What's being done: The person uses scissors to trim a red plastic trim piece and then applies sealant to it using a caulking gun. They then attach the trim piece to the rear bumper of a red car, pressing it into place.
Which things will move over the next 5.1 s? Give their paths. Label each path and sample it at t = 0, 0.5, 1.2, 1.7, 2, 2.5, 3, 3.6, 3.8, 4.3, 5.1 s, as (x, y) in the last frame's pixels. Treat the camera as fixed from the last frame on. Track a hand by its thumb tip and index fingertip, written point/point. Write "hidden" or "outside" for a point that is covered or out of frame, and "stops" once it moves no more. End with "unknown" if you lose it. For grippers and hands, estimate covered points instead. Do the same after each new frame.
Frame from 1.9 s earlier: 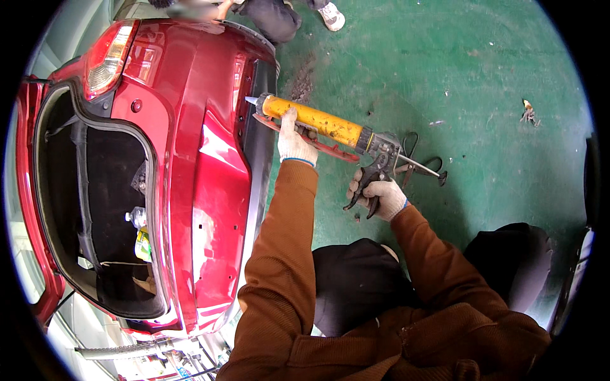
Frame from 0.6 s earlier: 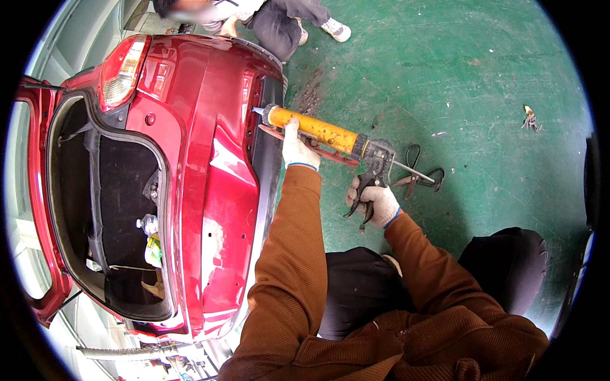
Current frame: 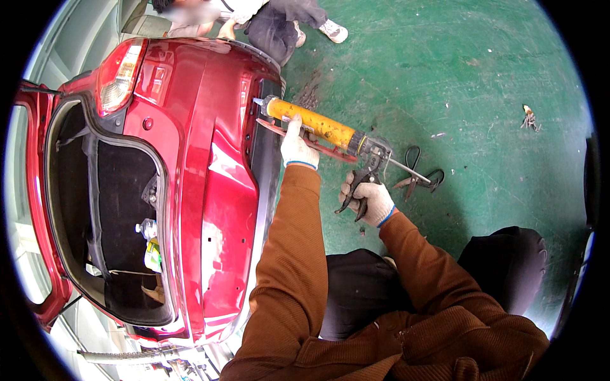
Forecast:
yellow caulking gun: (341, 136) (338, 131) (340, 130) (341, 131) (343, 133) (346, 135) (354, 137) (381, 103) (403, 74) (453, 32) (429, 114)
red plastic trim strip: (309, 144) (308, 141) (309, 139) (309, 139) (310, 141) (310, 146) (315, 144) (313, 135) (308, 132) (295, 112) (258, 128)
left hand: (294, 116)/(296, 116) (292, 113)/(294, 112) (295, 112)/(298, 113) (296, 115)/(296, 112) (299, 115)/(299, 115) (298, 119)/(298, 119) (309, 118)/(305, 118) (286, 107)/(307, 107) (260, 107)/(306, 99) (265, 97)/(285, 78) (231, 132)/(244, 100)
right hand: (356, 194)/(351, 179) (350, 185)/(346, 176) (350, 172)/(353, 178) (353, 172)/(356, 180) (354, 174)/(357, 181) (362, 174)/(363, 182) (371, 175)/(370, 183) (389, 173)/(381, 147) (407, 154)/(398, 123) (509, 194)/(484, 136) (504, 257)/(490, 208)

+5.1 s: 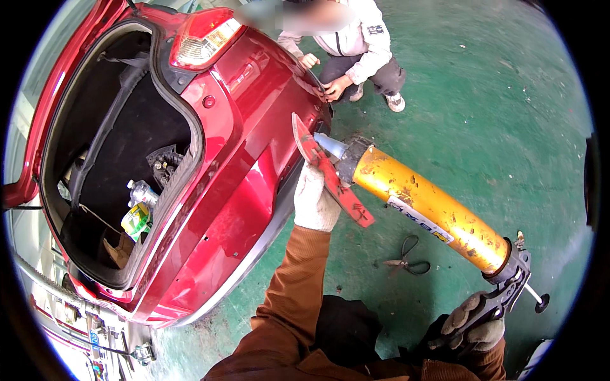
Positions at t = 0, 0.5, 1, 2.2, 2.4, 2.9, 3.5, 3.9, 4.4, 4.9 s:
yellow caulking gun: (456, 223) (453, 222) (452, 223) (454, 221) (453, 222) (454, 222) (450, 225) (447, 228) stops
red plastic trim strip: (328, 174) (327, 175) (328, 176) (330, 178) (329, 179) (327, 184) (316, 180) (308, 175) stops
left hand: (309, 168)/(323, 142) (309, 166)/(322, 144) (312, 165)/(322, 140) (309, 167)/(326, 146) (303, 165)/(322, 144) (291, 163)/(316, 139) (277, 165)/(299, 141) stops
right hand: (470, 338)/(471, 301) (468, 338)/(468, 300) (466, 337)/(469, 303) (468, 333)/(472, 309) (472, 332)/(472, 311) (476, 333)/(473, 309) (476, 335)/(472, 314) (472, 334)/(470, 309) (472, 334)/(471, 311) (473, 334)/(472, 314)

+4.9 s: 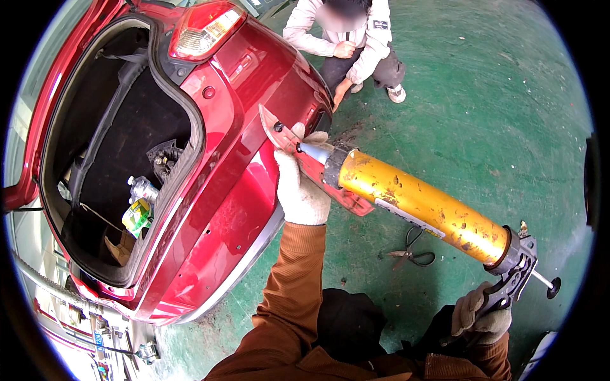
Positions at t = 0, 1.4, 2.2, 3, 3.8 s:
red plastic trim strip: (311, 166) (278, 164) (276, 166) (265, 167) (250, 170)
left hand: (275, 154)/(300, 129) (238, 165)/(251, 137) (235, 167)/(250, 135) (223, 173)/(236, 140) (209, 181)/(217, 145)

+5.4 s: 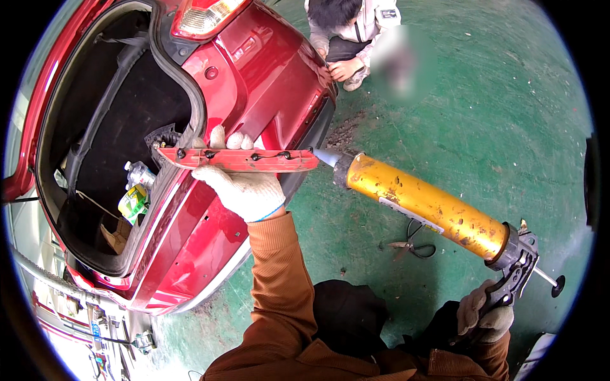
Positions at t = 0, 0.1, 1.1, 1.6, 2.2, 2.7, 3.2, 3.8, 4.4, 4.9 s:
yellow caulking gun: (452, 217) (452, 217) (446, 226) (446, 228) (449, 221) (453, 217) (466, 212) (521, 253) (508, 270) (514, 244)
red plastic trim strip: (236, 160) (236, 159) (259, 150) (256, 151) (253, 157) (263, 155) (283, 154) (320, 172) (347, 174) (361, 166)
left hand: (195, 174)/(209, 133) (195, 173)/(209, 133) (238, 147)/(226, 124) (229, 151)/(225, 129) (209, 165)/(228, 132) (220, 161)/(229, 128) (231, 157)/(248, 124) (288, 157)/(309, 134) (314, 152)/(336, 140) (326, 148)/(345, 141)
right hand: (485, 323)/(482, 303) (485, 323)/(482, 303) (490, 316)/(480, 308) (489, 318)/(475, 316) (491, 313)/(480, 309) (495, 308)/(482, 308) (506, 309)/(489, 307) (509, 290)/(511, 274) (476, 300)/(469, 302) (452, 229)/(449, 222)

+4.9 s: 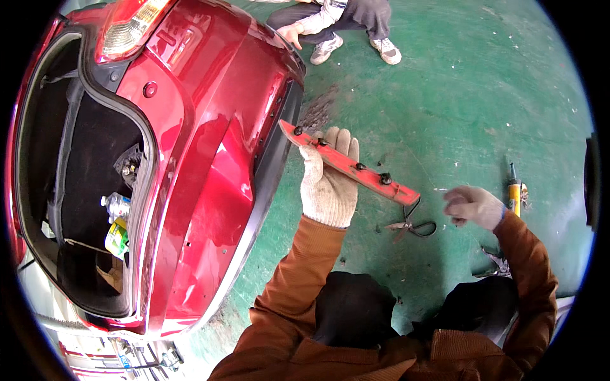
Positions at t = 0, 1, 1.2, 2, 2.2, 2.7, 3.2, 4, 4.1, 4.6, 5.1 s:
red plastic trim strip: (345, 165) (327, 142) (329, 137) (292, 130) (291, 127) (282, 131) (277, 130) (273, 127) stops
left hand: (299, 152)/(320, 137) (299, 143)/(308, 143) (304, 142)/(312, 139) (280, 166)/(272, 156) (274, 167)/(268, 159) (267, 168)/(266, 161) (261, 167)/(262, 162) (254, 168)/(264, 163) stops
right hand: (454, 211)/(449, 201) (390, 100)/(387, 104) (380, 93)/(378, 96) (318, 89)/(310, 90) (317, 85)/(309, 85) (307, 86)/(303, 86) (296, 85)/(297, 88) (286, 84)/(289, 91) (286, 84)/(290, 91) (277, 103)/(290, 94) (278, 109)/(290, 94)

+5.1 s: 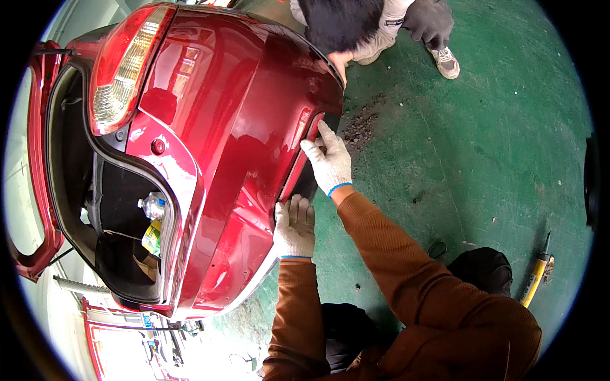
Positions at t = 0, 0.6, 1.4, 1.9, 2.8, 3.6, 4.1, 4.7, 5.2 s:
left hand: (276, 205)/(290, 199) (275, 206)/(291, 199) (275, 206)/(290, 200) (280, 208)/(290, 205) (274, 208)/(289, 207) (273, 207)/(288, 207) (274, 208)/(286, 208) (275, 212)/(289, 212) (277, 214)/(292, 214)
right hand: (305, 144)/(321, 123) (307, 145)/(318, 123) (305, 152)/(316, 123) (295, 182)/(315, 139) (295, 175)/(314, 136) (312, 140)/(317, 122) (312, 138)/(313, 123) (302, 170)/(311, 142) (315, 141)/(319, 116)

